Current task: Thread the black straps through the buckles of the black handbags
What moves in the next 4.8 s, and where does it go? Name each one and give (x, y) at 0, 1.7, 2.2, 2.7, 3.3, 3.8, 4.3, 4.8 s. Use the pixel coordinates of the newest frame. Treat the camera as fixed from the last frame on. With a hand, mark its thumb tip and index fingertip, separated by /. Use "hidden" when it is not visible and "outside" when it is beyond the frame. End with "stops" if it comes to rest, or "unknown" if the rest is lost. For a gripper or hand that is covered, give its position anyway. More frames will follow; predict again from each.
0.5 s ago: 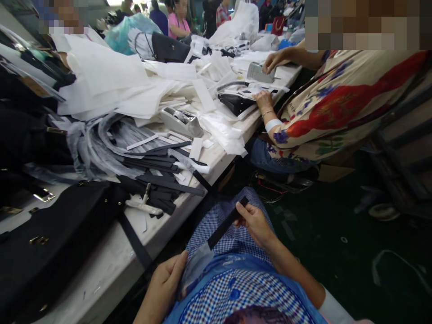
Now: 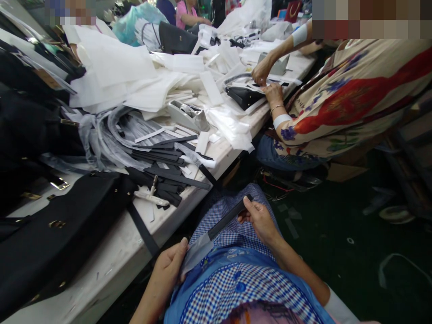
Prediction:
black strap in clear plastic sleeve: (197, 250) hidden hidden (165, 238) (181, 247) (183, 253) (178, 270) (177, 250)

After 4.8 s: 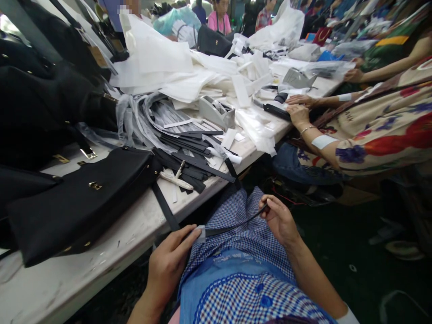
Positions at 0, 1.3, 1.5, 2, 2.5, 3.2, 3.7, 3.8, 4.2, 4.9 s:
black strap in clear plastic sleeve: (202, 233) (79, 259) (13, 263) (56, 235) (97, 216) (52, 260) (75, 283) (89, 273) (113, 270) (75, 289)
black handbag with gold buckle: (84, 202) (84, 202) (102, 195) (107, 199) (117, 202) (104, 211) (116, 215) (116, 211) (123, 217) (115, 214)
left hand: (186, 243)/(200, 231) (95, 206)/(114, 205) (26, 173)/(51, 184) (61, 157)/(59, 163) (89, 151)/(87, 154) (31, 160)/(19, 163) (100, 189)/(104, 199) (101, 186)/(86, 167) (124, 192)/(117, 163) (97, 182)/(114, 177)
right hand: (266, 201)/(263, 200) (150, 155)/(149, 157) (124, 158)/(132, 146) (154, 171)/(145, 157) (159, 173)/(152, 159) (119, 190)/(101, 183) (138, 214)/(119, 218) (139, 214)/(119, 219) (142, 215)/(120, 223) (136, 177)/(112, 164)

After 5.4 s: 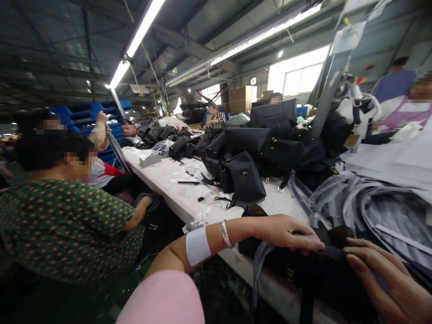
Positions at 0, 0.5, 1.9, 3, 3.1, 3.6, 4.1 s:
black strap in clear plastic sleeve: (260, 261) (268, 259) (272, 261) (276, 256) (276, 253) (280, 267) (280, 273)
black handbag with gold buckle: (307, 263) (304, 256) (304, 256) (306, 260) (307, 260) (308, 271) (311, 276)
left hand: (329, 252)/(323, 254) (329, 244)/(316, 252) (324, 239)/(303, 243) (345, 260)/(322, 249) (341, 259)/(322, 251) (333, 267)/(334, 247) (329, 265)/(336, 251)

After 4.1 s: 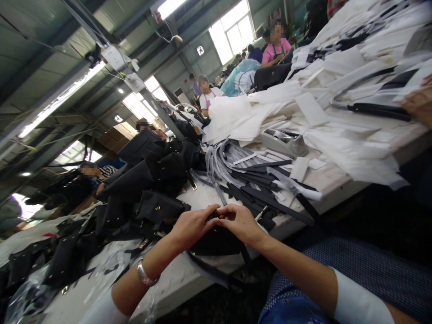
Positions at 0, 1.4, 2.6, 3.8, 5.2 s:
black strap in clear plastic sleeve: (203, 265) (202, 265) (211, 269) stops
left hand: (217, 221)/(218, 207) (214, 222)/(216, 215) (219, 218)/(215, 226) (214, 226)/(212, 226) (216, 225)/(214, 223)
right hand: (214, 221)/(216, 215) (253, 226)/(252, 227) (222, 224)/(219, 225) (232, 221)/(231, 223) (224, 230)/(229, 237)

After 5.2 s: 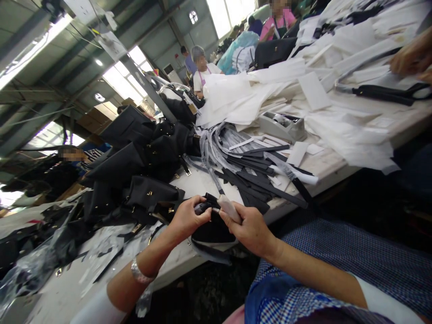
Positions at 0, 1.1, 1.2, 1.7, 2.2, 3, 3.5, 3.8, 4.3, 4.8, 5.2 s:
black strap in clear plastic sleeve: (209, 252) (216, 258) (216, 258) (209, 262) (206, 260) (211, 254) (204, 253) (201, 251) (192, 233) (209, 234) (167, 273)
black handbag with gold buckle: (211, 225) (200, 223) (201, 223) (203, 223) (200, 223) (197, 220) (201, 221) (191, 224) (188, 228) stops
white-handled hand tool: (229, 211) (230, 208) (234, 204) (238, 201) (239, 207) (242, 205) (237, 178) (218, 185) stops
left hand: (212, 209)/(210, 207) (214, 211)/(215, 210) (214, 212)/(215, 209) (210, 210)/(211, 209) (208, 207)/(209, 209) (212, 213)/(212, 209) (199, 201)/(202, 192) (191, 206)/(190, 192) (179, 255)/(203, 258) (211, 248)/(214, 244) (175, 267)/(180, 265)
right hand: (221, 214)/(225, 221) (220, 215)/(219, 219) (220, 214)/(220, 219) (219, 209)/(223, 214) (220, 213)/(221, 218) (219, 212)/(219, 218) (227, 187)/(226, 174) (205, 212)/(193, 198) (199, 215)/(199, 207) (207, 220)/(207, 213) (196, 261)/(172, 247)

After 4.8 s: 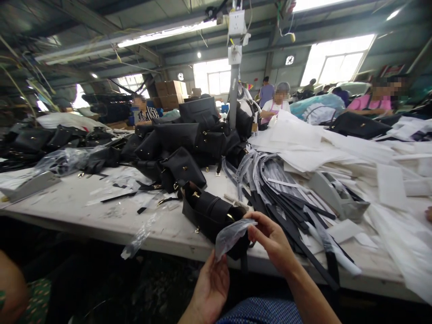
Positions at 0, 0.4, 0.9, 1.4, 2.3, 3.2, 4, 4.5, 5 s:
black strap in clear plastic sleeve: (228, 237) (201, 239) (238, 275) (281, 260) (259, 206) (281, 180) (268, 193) (269, 195) (281, 202)
black handbag with gold buckle: (215, 220) (215, 220) (215, 220) (215, 218) (223, 209) (229, 222) (229, 232) (224, 233) (225, 233)
left hand: (215, 249)/(221, 248) (212, 240)/(212, 242) (208, 237)/(219, 238) (234, 242)/(240, 236) (234, 223)/(237, 218) (223, 221)/(229, 223) (161, 220)/(165, 212) (187, 192)/(191, 185) (204, 197)/(201, 180)
right hand: (247, 224)/(243, 218) (246, 249)/(241, 224) (274, 266)/(266, 246) (277, 237)/(277, 242) (256, 205)/(253, 208) (243, 185)/(244, 194) (225, 190)/(230, 202) (232, 193)/(233, 208) (207, 197)/(208, 198)

